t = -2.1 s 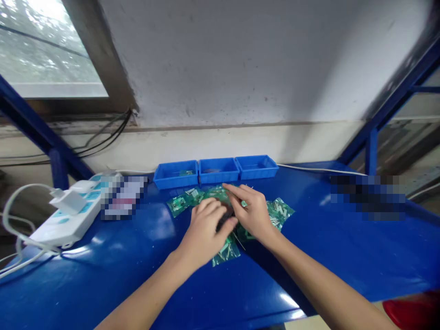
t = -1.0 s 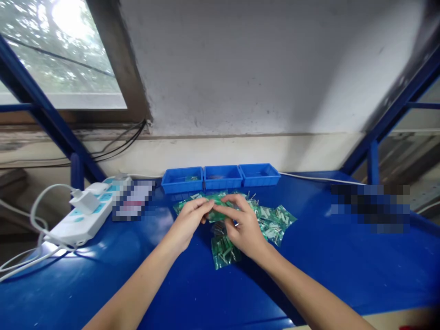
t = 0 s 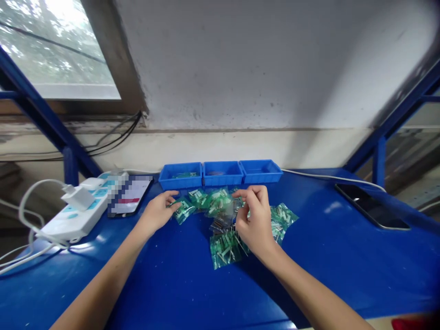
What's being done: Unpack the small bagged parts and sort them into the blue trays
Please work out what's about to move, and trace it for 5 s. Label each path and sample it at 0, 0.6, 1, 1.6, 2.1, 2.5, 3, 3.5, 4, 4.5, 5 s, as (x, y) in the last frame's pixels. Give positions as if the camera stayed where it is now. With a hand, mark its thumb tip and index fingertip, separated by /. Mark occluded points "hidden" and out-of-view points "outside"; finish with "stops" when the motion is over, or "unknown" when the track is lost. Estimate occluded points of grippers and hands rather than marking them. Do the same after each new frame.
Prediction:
small bag of green parts: (184, 210) (214, 211) (209, 205) (205, 204) (187, 175) (181, 174) (181, 174) (181, 174) (181, 174) (181, 174) hidden
small bag of green parts: hidden hidden hidden hidden (197, 200) (201, 199) (226, 201) (214, 201) (210, 204) (158, 120) (182, 176)
small bag of green parts: hidden hidden hidden hidden hidden hidden (193, 197) (193, 197) (193, 197) (193, 197) (201, 203)
left hand: (183, 203)/(179, 194) (210, 222)/(220, 226) (208, 206)/(207, 210) (202, 204)/(207, 218) (190, 177)/(183, 167) (192, 196)/(193, 195) (217, 212)/(225, 206) (207, 203)/(208, 202) (205, 195)/(214, 210) (152, 134)/(153, 127) (190, 202)/(191, 200)
right hand: (245, 208)/(233, 197) (218, 207)/(217, 196) (222, 219)/(208, 219) (221, 217)/(206, 204) (232, 201)/(224, 193) (222, 210)/(216, 209) (233, 194)/(231, 195) (224, 206)/(219, 205) (226, 210)/(215, 206) (232, 208)/(221, 206) (220, 213)/(215, 214)

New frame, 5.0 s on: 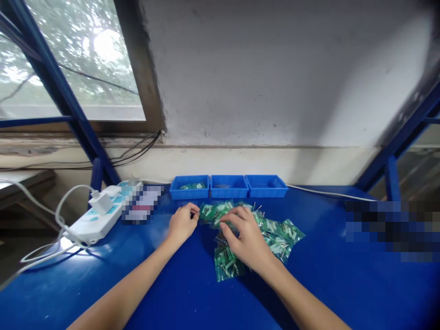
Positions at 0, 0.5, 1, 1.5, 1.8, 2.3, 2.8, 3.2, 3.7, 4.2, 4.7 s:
small bag of green parts: (207, 214) (224, 213) (219, 223) (224, 213) (218, 213) (190, 178) (191, 185) stops
small clear bag of brown parts: (205, 219) (205, 219) (205, 219) (205, 219) (205, 219) (205, 219) (205, 219) (192, 224) (233, 223) (228, 222) (255, 185)
left hand: (196, 212)/(197, 210) (213, 227)/(225, 229) (213, 215)/(215, 217) (224, 231)/(228, 229) (211, 207)/(218, 216) (196, 184)/(194, 171) (205, 221)/(203, 211) (192, 218)/(190, 219) (224, 238)/(232, 241) (220, 224)/(222, 225) (208, 219)/(208, 209)
right hand: (225, 223)/(220, 224) (230, 207)/(230, 225) (232, 229)/(213, 217) (230, 213)/(228, 223) (231, 222)/(218, 216) (258, 191)/(253, 191) (250, 217)/(243, 221) (242, 222)/(237, 211) (235, 222)/(233, 230) (242, 226)/(232, 228) (258, 193)/(260, 191)

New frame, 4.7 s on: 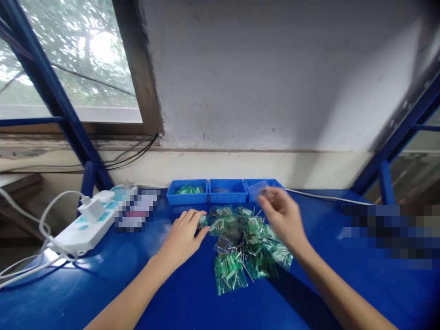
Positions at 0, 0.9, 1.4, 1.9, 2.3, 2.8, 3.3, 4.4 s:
small clear bag of brown parts: (258, 191) (222, 189) (222, 189) hidden hidden hidden hidden hidden
small bag of green parts: (203, 222) (210, 224) (223, 220) (222, 220) (200, 195) (189, 189) (189, 189) hidden
left hand: (208, 227)/(208, 215) (204, 223)/(210, 228) (212, 220)/(219, 224) (216, 233)/(223, 234) (196, 195)/(196, 196) (217, 235)/(218, 218) (209, 223)/(215, 221) (214, 215)/(220, 229)
right hand: (260, 199)/(262, 197) (240, 208)/(239, 198) (237, 222)/(233, 221) (226, 219)/(226, 230) (230, 229)/(221, 219) (244, 214)/(242, 217) (228, 216)/(224, 219) (232, 229)/(214, 220)

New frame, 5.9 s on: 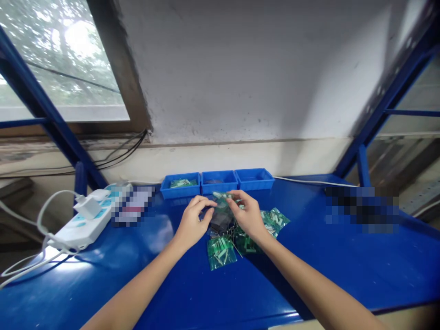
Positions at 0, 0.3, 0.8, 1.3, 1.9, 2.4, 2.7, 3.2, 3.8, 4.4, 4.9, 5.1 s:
small bag of green parts: (221, 201) (213, 200) (210, 206) (186, 182) (186, 182) hidden hidden hidden hidden hidden hidden hidden
small clear bag of brown parts: hidden hidden hidden (209, 215) (216, 209) (215, 209) (216, 209) (290, 153) hidden hidden hidden hidden
small clear bag of brown parts: hidden hidden hidden hidden hidden hidden hidden (215, 213) (216, 207) (211, 209) (291, 151) (247, 149)
left hand: (213, 207)/(217, 206) (209, 201)/(210, 198) (207, 198)/(214, 211) (200, 197)/(196, 189) (204, 208)/(209, 207) (208, 206)/(208, 207) (211, 215)/(216, 215) (209, 222)/(213, 215) (208, 213)/(214, 210) (204, 208)/(207, 206) (204, 207)/(208, 198) (204, 209)/(206, 209)
right hand: (229, 199)/(226, 196) (224, 209)/(216, 203) (225, 208)/(212, 205) (238, 194)/(235, 190) (220, 199)/(217, 210) (225, 211)/(213, 205) (217, 203)/(218, 215) (284, 151)/(281, 142) (212, 202)/(213, 194) (213, 203)/(208, 209) (291, 152)/(294, 151) (248, 160)/(245, 157)

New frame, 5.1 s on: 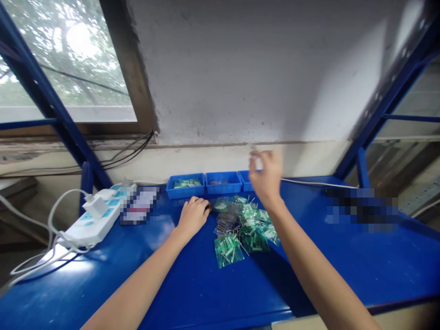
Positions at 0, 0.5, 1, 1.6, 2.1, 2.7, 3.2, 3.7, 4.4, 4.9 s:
small clear bag of brown parts: (214, 206) (217, 206) (211, 208) (220, 200) (229, 170) (217, 173) hidden hidden hidden hidden
small bag of green parts: hidden hidden hidden hidden (216, 212) (217, 203) (215, 202) (251, 133) (188, 180) (188, 180)
small clear bag of dark parts: hidden hidden hidden hidden hidden hidden hidden (221, 196) (213, 200) (211, 206)
left hand: (210, 210)/(212, 210) (209, 205)/(212, 204) (209, 201)/(214, 204) (216, 216)/(222, 212) (214, 214)/(216, 212) (209, 209)/(218, 207) (207, 205)/(210, 206) (206, 212)/(213, 216) (211, 207)/(214, 210) (209, 213)/(212, 213)
right hand: (256, 162)/(252, 159) (217, 196)/(213, 205) (218, 212)/(210, 216) (225, 192)/(226, 197) (238, 179)/(238, 173) (222, 195)/(222, 194) (222, 202)/(218, 203) (246, 135)/(248, 131) (222, 199)/(220, 202) (217, 203)/(216, 205)

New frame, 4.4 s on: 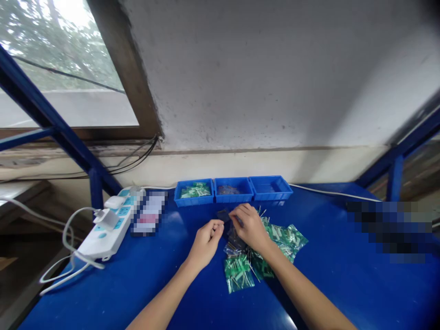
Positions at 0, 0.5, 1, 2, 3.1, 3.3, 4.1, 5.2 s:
small clear bag of dark parts: (224, 217) (221, 220) (208, 225) (229, 189) hidden hidden hidden hidden
small clear bag of dark parts: hidden hidden hidden (233, 218) (222, 217) (225, 208) (314, 174) hidden
left hand: (222, 225)/(224, 225) (219, 228)/(222, 227) (208, 218)/(208, 218) (233, 219)/(228, 214) (219, 208)/(223, 220) (219, 210)/(222, 210) (236, 211)/(230, 206) (228, 213)/(231, 216)
right hand: (233, 215)/(230, 217) (227, 214)/(226, 215) (215, 228)/(206, 221) (248, 200)/(247, 194) (231, 219)/(223, 216) (229, 218)/(225, 214) (295, 184)/(299, 174) (246, 219)/(237, 218)

